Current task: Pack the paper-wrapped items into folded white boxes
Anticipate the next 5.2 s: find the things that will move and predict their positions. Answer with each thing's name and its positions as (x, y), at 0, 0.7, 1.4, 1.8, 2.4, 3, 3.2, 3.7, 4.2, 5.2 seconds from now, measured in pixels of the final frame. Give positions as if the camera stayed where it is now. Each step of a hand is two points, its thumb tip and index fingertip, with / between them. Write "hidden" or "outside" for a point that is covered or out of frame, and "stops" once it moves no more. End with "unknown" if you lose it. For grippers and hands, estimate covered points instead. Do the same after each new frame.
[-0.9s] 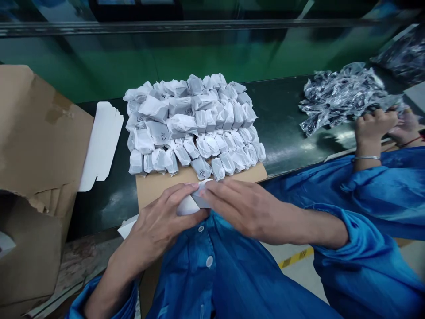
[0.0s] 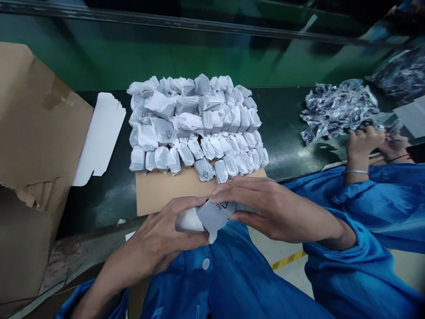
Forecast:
white folding box: (183, 223) (176, 221) (152, 239) (145, 219) (230, 176) (303, 139) (303, 139) hidden hidden hidden
paper-wrapped item: (216, 215) (204, 206) (216, 229) hidden hidden hidden hidden hidden hidden hidden
white folding box: hidden hidden hidden hidden (91, 125) (170, 196) (191, 205) (206, 203) (207, 162) (185, 217)
left hand: (181, 232)/(211, 237) (190, 223)/(197, 200) (175, 232)/(186, 215) (191, 199)/(190, 174) (103, 150)/(103, 147) (159, 231)/(144, 208) (154, 206)/(155, 199) (173, 216)/(180, 203) (161, 236)/(126, 193) (200, 213)/(174, 186)
right hand: (232, 214)/(214, 202) (221, 217)/(211, 207) (230, 241)/(219, 233) (209, 219)/(201, 191) unknown

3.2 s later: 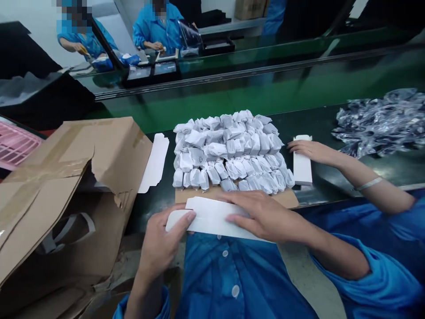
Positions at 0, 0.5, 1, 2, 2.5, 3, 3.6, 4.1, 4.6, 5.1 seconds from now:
white folding box: (218, 218) (232, 221) (231, 182) (211, 229) (207, 243) (185, 217) (174, 215) (174, 217) (174, 230) (226, 187)
paper-wrapped item: (228, 185) (228, 185) (228, 185) (228, 185) (228, 185) (228, 185) (220, 193) (208, 213) (204, 220) hidden
left hand: (191, 211)/(191, 208) (204, 225)/(209, 215) (198, 230)/(178, 197) (226, 225)/(205, 197) (218, 243)/(215, 216) (196, 219)/(181, 192) (195, 216)/(206, 204) (182, 221)/(197, 223) (190, 231)/(205, 230) (202, 199)/(194, 179)
right hand: (226, 219)/(216, 199) (239, 231)/(223, 207) (241, 202)/(241, 183) (215, 210)/(214, 206) (221, 237)/(211, 230) (206, 238)/(199, 214) (226, 198)/(224, 195) (217, 217)/(212, 199) (205, 224)/(193, 215) (233, 187)/(227, 170)

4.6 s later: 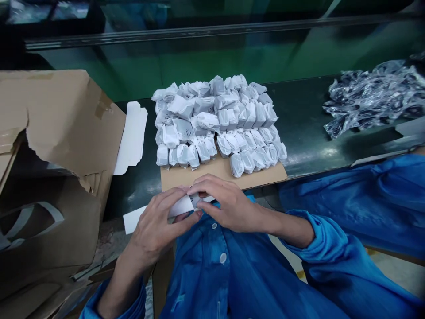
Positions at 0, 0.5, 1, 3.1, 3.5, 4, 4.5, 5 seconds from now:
white folding box: (163, 211) (217, 164) (303, 126) (303, 126) (303, 126) (303, 126) hidden hidden
white folding box: hidden hidden (135, 131) (226, 186) (223, 191) (183, 193) (202, 206) (201, 206)
left hand: (180, 210)/(196, 209) (192, 177)/(182, 153) (142, 154)/(138, 155) unknown
right hand: (197, 203)/(183, 195) (229, 161)/(222, 142) unknown

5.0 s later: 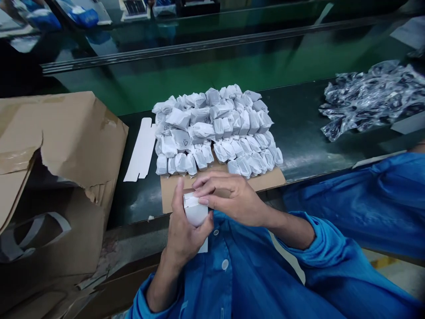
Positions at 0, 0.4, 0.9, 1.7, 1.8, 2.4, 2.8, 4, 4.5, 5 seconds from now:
white folding box: (196, 214) (193, 225) (189, 199) (163, 202) (164, 203) (157, 216) (156, 217) (171, 207) (224, 161) (311, 137)
paper-wrapped item: (233, 168) (233, 168) (233, 168) (222, 183) (220, 182) (202, 201) (202, 197) (205, 203) hidden hidden
white folding box: (141, 150) (141, 150) (141, 150) (141, 150) (141, 150) (141, 150) (141, 150) (141, 150) (141, 150) (144, 139)
left hand: (211, 210)/(179, 180) (207, 223)/(197, 194) (197, 209)/(178, 181) (181, 200)/(201, 189) (180, 201)/(200, 194) (180, 219)/(201, 219) (177, 217)/(201, 217) (198, 216)/(208, 224) (198, 176)/(183, 157) (146, 156)/(131, 149)
right hand: (199, 200)/(196, 200) (205, 221)/(196, 218) (204, 215)/(198, 199) (228, 184)/(222, 174) (225, 185)/(222, 175) (212, 205)/(202, 199) (209, 206)/(201, 199) (214, 213)/(204, 201) (234, 154)/(238, 147) unknown

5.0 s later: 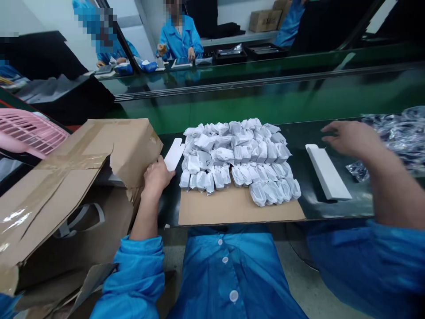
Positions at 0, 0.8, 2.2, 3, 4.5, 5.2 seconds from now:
white folding box: (174, 155) (208, 212) (211, 218) (211, 223) (189, 211) (186, 214)
paper-wrapped item: (258, 194) (258, 194) (258, 194) (258, 194) (250, 193) (225, 217)
left hand: (172, 170)/(162, 162) (194, 206)/(194, 209) (222, 219)/(213, 202) (221, 224)/(212, 195) (206, 217)/(224, 215) (196, 224)/(213, 228)

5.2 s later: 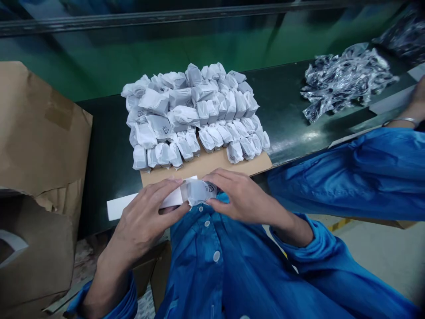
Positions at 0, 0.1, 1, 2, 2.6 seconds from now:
paper-wrapped item: (200, 191) (203, 198) (194, 194) (186, 185) (186, 205)
left hand: (167, 207)/(189, 205) (172, 212)/(194, 210) (180, 205)/(194, 208) (183, 194)/(175, 183) (178, 215)/(182, 191)
right hand: (210, 199)/(203, 184) (211, 201)/(205, 192) (204, 195)/(194, 193) (195, 182)/(187, 182) (193, 225)/(193, 224)

